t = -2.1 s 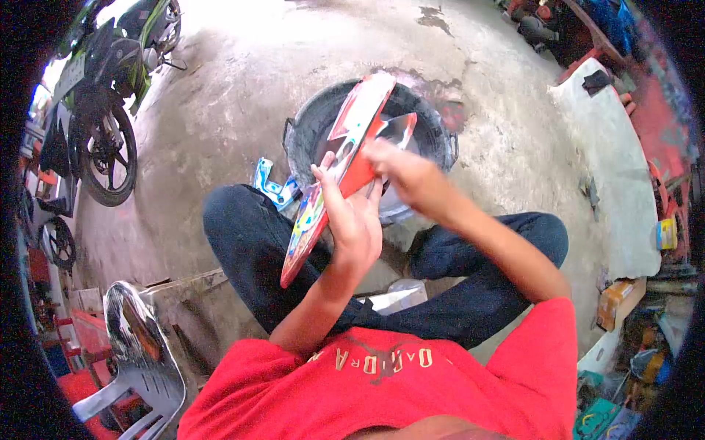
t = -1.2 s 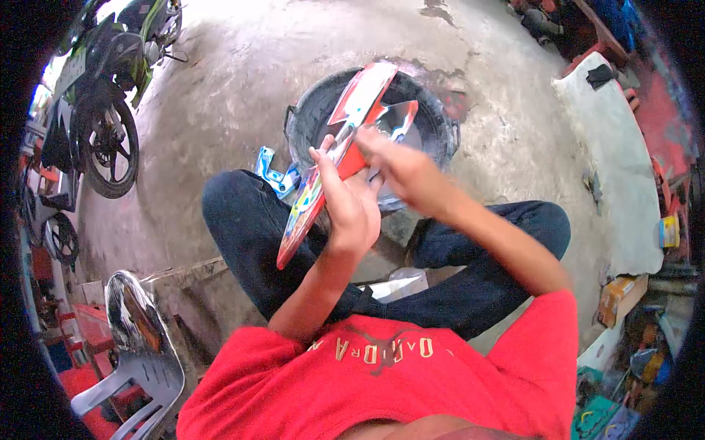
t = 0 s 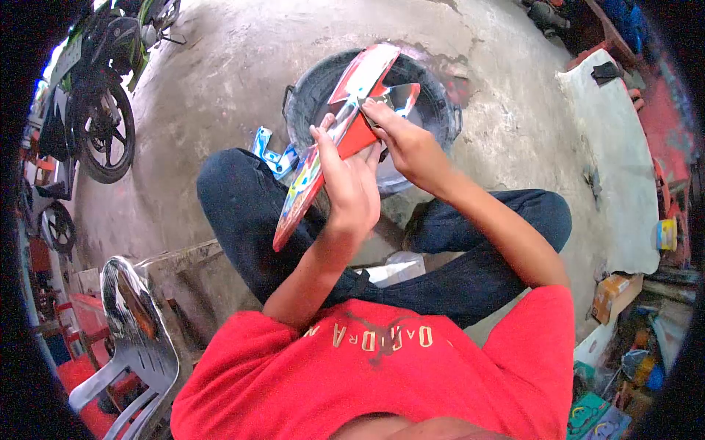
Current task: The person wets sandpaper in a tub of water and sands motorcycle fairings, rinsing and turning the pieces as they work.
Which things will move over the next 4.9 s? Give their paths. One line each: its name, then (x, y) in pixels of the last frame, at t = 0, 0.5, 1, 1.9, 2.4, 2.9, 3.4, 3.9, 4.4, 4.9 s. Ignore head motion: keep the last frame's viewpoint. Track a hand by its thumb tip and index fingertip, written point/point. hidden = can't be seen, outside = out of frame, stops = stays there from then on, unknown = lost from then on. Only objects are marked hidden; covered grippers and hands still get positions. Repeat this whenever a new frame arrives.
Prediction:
dark gray sandpaper piece: (372, 108) (352, 125) (369, 111) (375, 102) (379, 100) (355, 127) (367, 112) (381, 98) (362, 116) (355, 121)
right hand: (378, 134)/(368, 107) (373, 154)/(352, 128) (376, 141)/(363, 117) (384, 136)/(372, 111) (383, 124)/(373, 102) (374, 153)/(356, 126) (378, 145)/(361, 118) (385, 131)/(370, 105) (375, 154)/(358, 128) (369, 162)/(346, 138)

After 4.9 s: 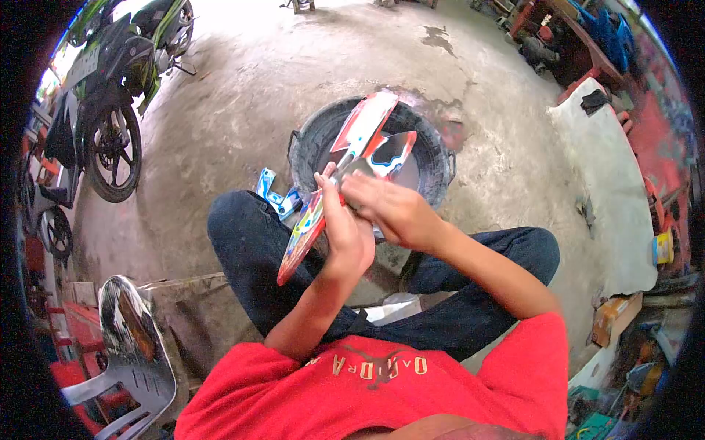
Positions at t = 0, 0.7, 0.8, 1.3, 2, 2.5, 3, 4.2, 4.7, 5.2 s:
dark gray sandpaper piece: (357, 173) (371, 157) (375, 154) (367, 161) (381, 152) (352, 181) (375, 164) (372, 157) (343, 184) (368, 156)
left hand: (318, 177)/(338, 160) (316, 179)/(337, 161) (315, 177)/(335, 158) (316, 178)/(336, 160) (314, 177)/(336, 160) (312, 178)/(332, 163) (312, 183)/(333, 167) (305, 192)/(325, 175) (309, 190)/(325, 174) (313, 188)/(329, 169)
right hand: (369, 210)/(349, 188) (374, 191)/(364, 165) (376, 185)/(368, 160) (370, 196)/(362, 169) (383, 181)/(374, 156) (367, 218)/(344, 197) (380, 187)/(369, 167) (369, 191)/(361, 167) (361, 216)/(338, 195) (372, 190)/(359, 164)

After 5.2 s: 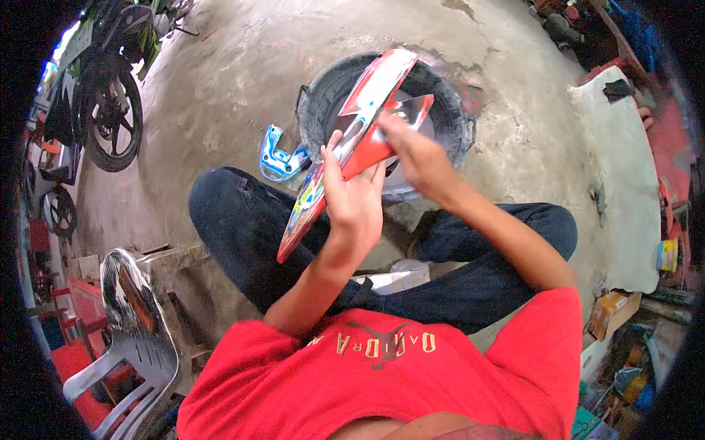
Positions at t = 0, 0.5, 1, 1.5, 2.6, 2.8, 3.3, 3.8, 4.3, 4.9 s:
dark gray sandpaper piece: (388, 114) (389, 123) (365, 155) (390, 124) (383, 129) (369, 143) (396, 117) (363, 149) (392, 116) (394, 115)
right hand: (390, 152)/(377, 122) (395, 162)/(375, 141) (386, 180)/(363, 159) (396, 153)/(385, 128) (389, 169)/(372, 141) (379, 185)/(359, 157) (397, 149)/(387, 123) (386, 176)/(363, 153) (396, 149)/(381, 126) (398, 147)/(383, 126)

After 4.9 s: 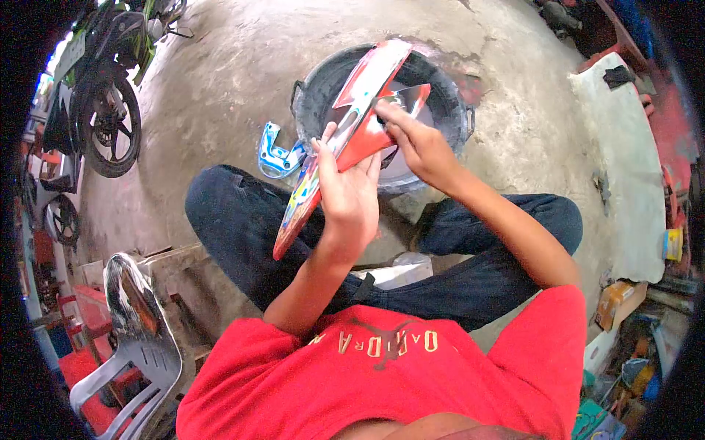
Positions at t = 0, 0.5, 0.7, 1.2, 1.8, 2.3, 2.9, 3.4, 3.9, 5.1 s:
dark gray sandpaper piece: (387, 104) (376, 117) (375, 115) (381, 111) (393, 104) (358, 124) (368, 118) (369, 114) (356, 129) (355, 143)
right hand: (392, 137)/(376, 115) (387, 153)/(369, 126) (386, 150)/(372, 123) (384, 147)/(371, 119) (394, 138)/(378, 106) (377, 162)/(356, 136) (370, 156)/(359, 127) (379, 153)/(366, 125) (371, 171)/(349, 146) (373, 175)/(350, 148)

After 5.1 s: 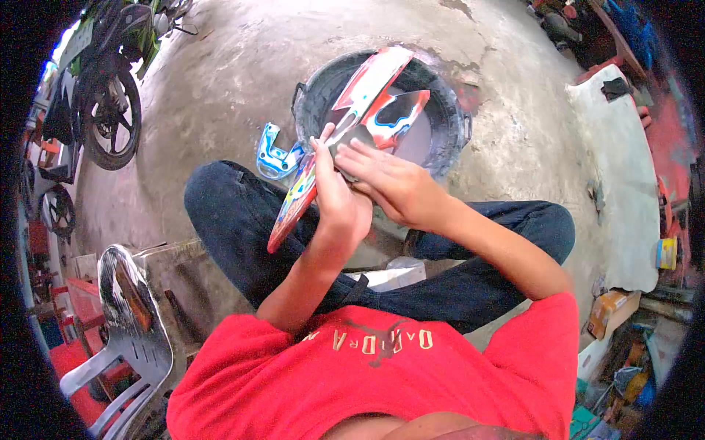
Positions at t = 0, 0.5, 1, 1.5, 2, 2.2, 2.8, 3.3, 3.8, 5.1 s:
dark gray sandpaper piece: (354, 145) (388, 109) (365, 124) (370, 124) (394, 111) (361, 139) (353, 131) (389, 109) (370, 122) (396, 110)
right hand: (370, 176)/(349, 149) (387, 140)/(376, 112) (378, 153)/(360, 130) (379, 159)/(361, 132) (394, 138)/(384, 112) (377, 172)/(357, 150) (372, 170)/(351, 144) (383, 147)/(373, 119) (377, 164)/(361, 136) (389, 137)/(382, 109)

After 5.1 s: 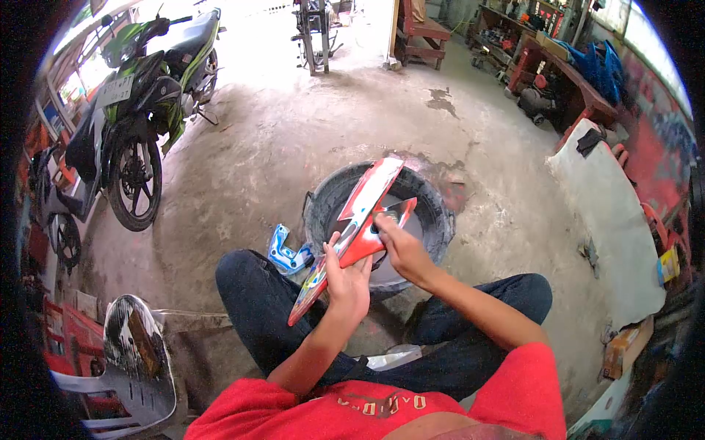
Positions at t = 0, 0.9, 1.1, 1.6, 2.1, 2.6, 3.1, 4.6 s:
dark gray sandpaper piece: (386, 218) (384, 220) (357, 244) (385, 221) (362, 235) (369, 229) (381, 218) (373, 221)
left hand: (324, 245)/(339, 232) (324, 245)/(340, 232) (324, 245)/(341, 232) (326, 244)/(341, 229) (328, 246)/(344, 232) (326, 245)/(344, 231) (327, 244)/(343, 230) (348, 246)/(368, 237)
right hand: (381, 239)/(375, 218) (383, 246)/(373, 223) (376, 266)/(359, 246) (386, 243)/(378, 220) (376, 262)/(360, 244) (378, 254)/(367, 235) (381, 243)/(372, 221) (384, 238)/(373, 224)

